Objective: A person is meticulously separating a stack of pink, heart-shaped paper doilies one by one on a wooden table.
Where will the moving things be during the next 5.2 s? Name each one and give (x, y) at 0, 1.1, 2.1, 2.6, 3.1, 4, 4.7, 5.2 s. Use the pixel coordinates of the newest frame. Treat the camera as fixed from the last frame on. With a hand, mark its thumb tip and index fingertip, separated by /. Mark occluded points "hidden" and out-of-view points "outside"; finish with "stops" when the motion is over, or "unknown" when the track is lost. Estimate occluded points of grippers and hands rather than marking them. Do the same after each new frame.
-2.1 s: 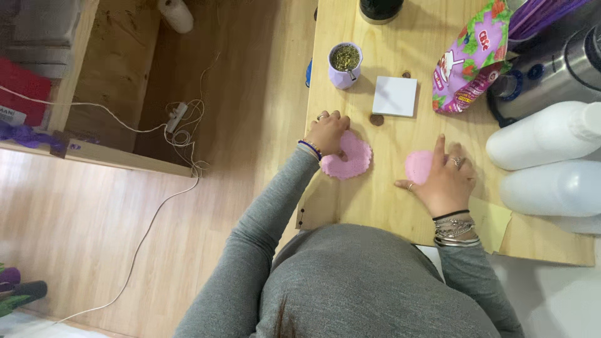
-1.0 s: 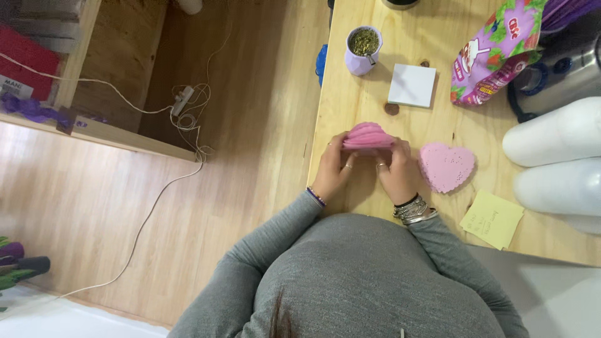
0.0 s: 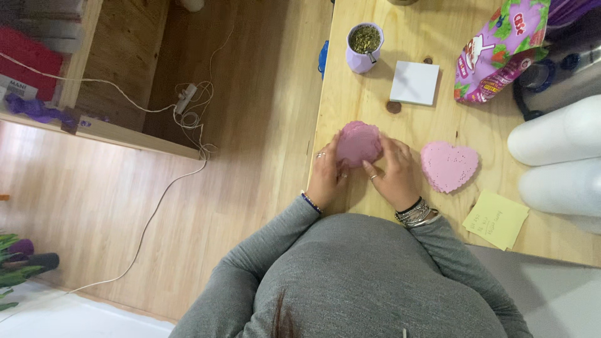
stack of pink heart doilies: (360, 144) (362, 154) (381, 164) (377, 163) (380, 163) (375, 154) (370, 172) (379, 179)
left hand: (344, 165)/(335, 135) (341, 178)/(346, 144) (386, 193)/(386, 170) (383, 190)/(383, 169) (383, 189)/(384, 179) (359, 168)/(367, 153) (374, 198)/(379, 158) (383, 207)/(387, 159)
right hand: (363, 164)/(384, 132) (368, 161)/(380, 155) (386, 160)/(374, 159) (383, 159)/(373, 156) (382, 159)/(379, 150) (384, 159)/(388, 141) (375, 168)/(375, 150) (368, 180)/(373, 151)

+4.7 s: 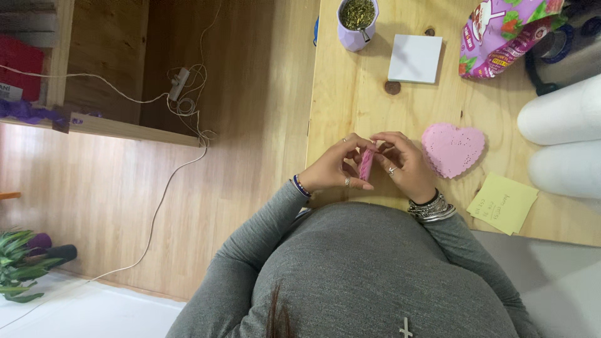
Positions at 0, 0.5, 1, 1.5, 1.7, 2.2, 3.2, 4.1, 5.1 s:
stack of pink heart doilies: (366, 163) (376, 170) (375, 169) (368, 155) (363, 138) (343, 104) stops
thick stack of pink heart doilies: (454, 148) (454, 148) (454, 148) (454, 148) (454, 148) (450, 150) (401, 161) (385, 164) (384, 171)
left hand: (371, 190)/(376, 146) (382, 200)/(385, 147) (383, 197)/(386, 154) (361, 167)/(365, 129) (345, 143)/(347, 109) (321, 114)/(326, 81) (375, 167)/(379, 148) (389, 198)/(382, 147) (390, 189)/(384, 154)
right hand: (373, 157)/(372, 138) (365, 171)/(370, 138) (365, 173)/(368, 139) (373, 156)/(383, 143) (387, 144)/(401, 125) (451, 165)/(469, 121) (404, 169)/(417, 138) (375, 186)/(387, 132) (381, 200)/(378, 141)

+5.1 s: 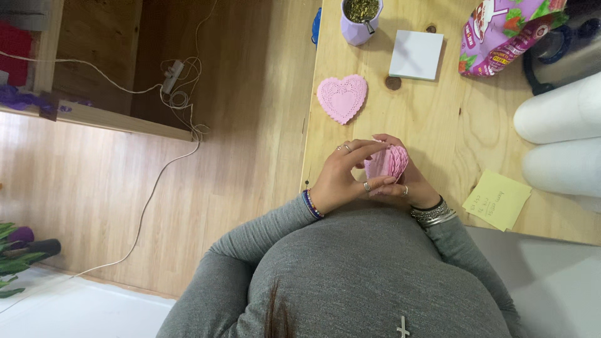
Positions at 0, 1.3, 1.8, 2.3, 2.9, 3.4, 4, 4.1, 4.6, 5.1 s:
thick stack of pink heart doilies: (387, 163) (398, 160) (398, 154) (401, 153) (401, 154) stops
pink heart doily: hidden (385, 166) (365, 160) (346, 98) stops
left hand: (393, 182)/(388, 147) (384, 173)/(379, 145) (357, 165)/(359, 135) (331, 92)/(322, 73) (407, 166)/(413, 131) (404, 165)/(410, 133) (400, 168)/(404, 138) (400, 169)/(405, 139) (403, 171)/(403, 136) (396, 166)/(393, 147)
right hand: (381, 194)/(379, 136) (394, 179)/(385, 131) (380, 176)/(394, 126) (396, 170)/(396, 125) (384, 177)/(395, 131) (376, 182)/(390, 129) (381, 180)/(388, 129) (383, 181)/(388, 129) (382, 176)/(391, 129) (380, 186)/(386, 130)

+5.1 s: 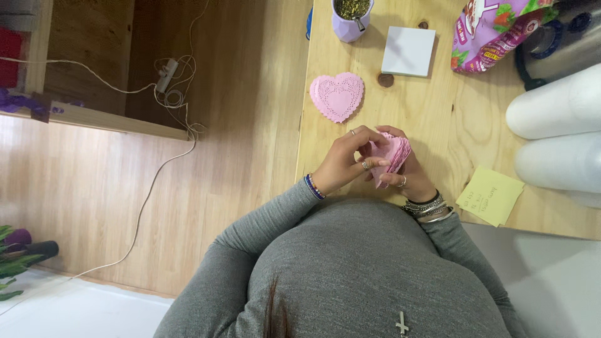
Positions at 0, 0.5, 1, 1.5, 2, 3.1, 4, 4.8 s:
thick stack of pink heart doilies: (392, 157) (392, 156) (392, 157) (392, 154) (391, 154) (396, 154) (407, 144) (387, 153)
pink heart doily: hidden hidden hidden hidden hidden (386, 156) (338, 92) (336, 93)
left hand: (388, 164)/(386, 145) (388, 164)/(386, 152) (389, 162)/(389, 156) (387, 167)/(385, 162) (390, 170)/(385, 164) (378, 152)/(375, 144) (325, 95)/(310, 81) (395, 177)/(400, 135)
right hand: (373, 184)/(379, 128) (371, 183)/(377, 128) (374, 181)/(379, 125) (374, 182)/(379, 128) (375, 185)/(380, 132) (377, 175)/(386, 123) (402, 154)/(406, 116) (368, 183)/(381, 134)

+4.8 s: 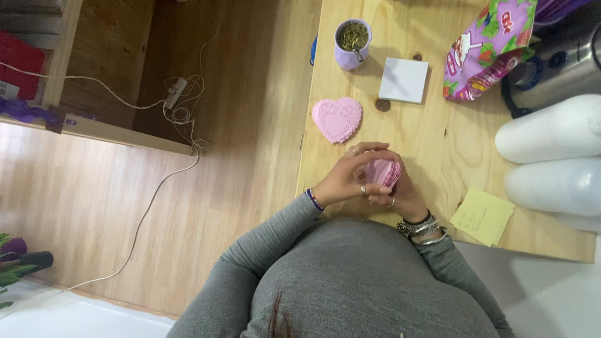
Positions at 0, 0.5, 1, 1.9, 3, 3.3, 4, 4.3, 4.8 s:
pink heart doily: hidden (377, 174) (339, 116) (336, 114) hidden hidden hidden hidden hidden
left hand: (391, 196)/(395, 157) (379, 180)/(377, 165) (323, 113)/(316, 119) (389, 191)/(390, 152) (339, 122)/(334, 107) (389, 186)/(395, 149) (386, 181)/(391, 155) (385, 181)/(391, 155) (385, 174)/(390, 148)
right hand: (366, 202)/(378, 156) (367, 201)/(377, 152) (379, 188)/(384, 144) (368, 203)/(377, 150) (371, 195)/(377, 145) (368, 200)/(378, 150) stops

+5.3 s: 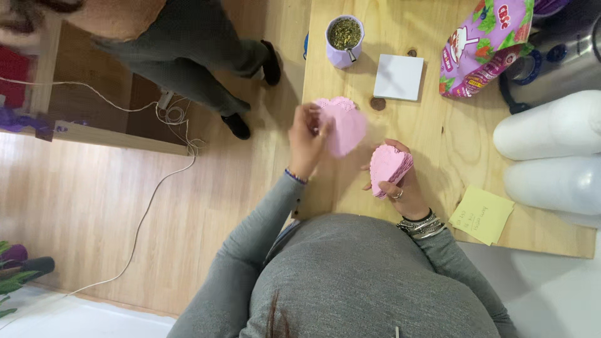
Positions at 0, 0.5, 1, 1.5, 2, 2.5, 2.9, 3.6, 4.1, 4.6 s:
pink heart doily: (342, 129) (334, 115) (340, 112) (335, 118) (335, 118) (335, 118) (335, 118) hidden hidden hidden
pink heart doily: hidden hidden hidden hidden hidden (375, 171) (353, 142) (336, 105) (336, 117) (336, 117)
left hand: (329, 119)/(319, 111) (349, 132)/(328, 93) (353, 134)/(335, 101) (372, 158)/(370, 122) (381, 186)/(383, 153) (367, 171)/(367, 165) (335, 133)/(332, 128) (318, 111)/(314, 103) (372, 160)/(366, 132) (384, 179)/(390, 157)
right hand: (376, 186)/(387, 140) (375, 188)/(382, 142) (374, 191)/(380, 144) (374, 194)/(382, 144) (364, 200)/(377, 146) (365, 192)/(378, 144) (378, 182)/(388, 138) (376, 187)/(382, 143) (371, 190)/(382, 142) (365, 191)/(380, 142)

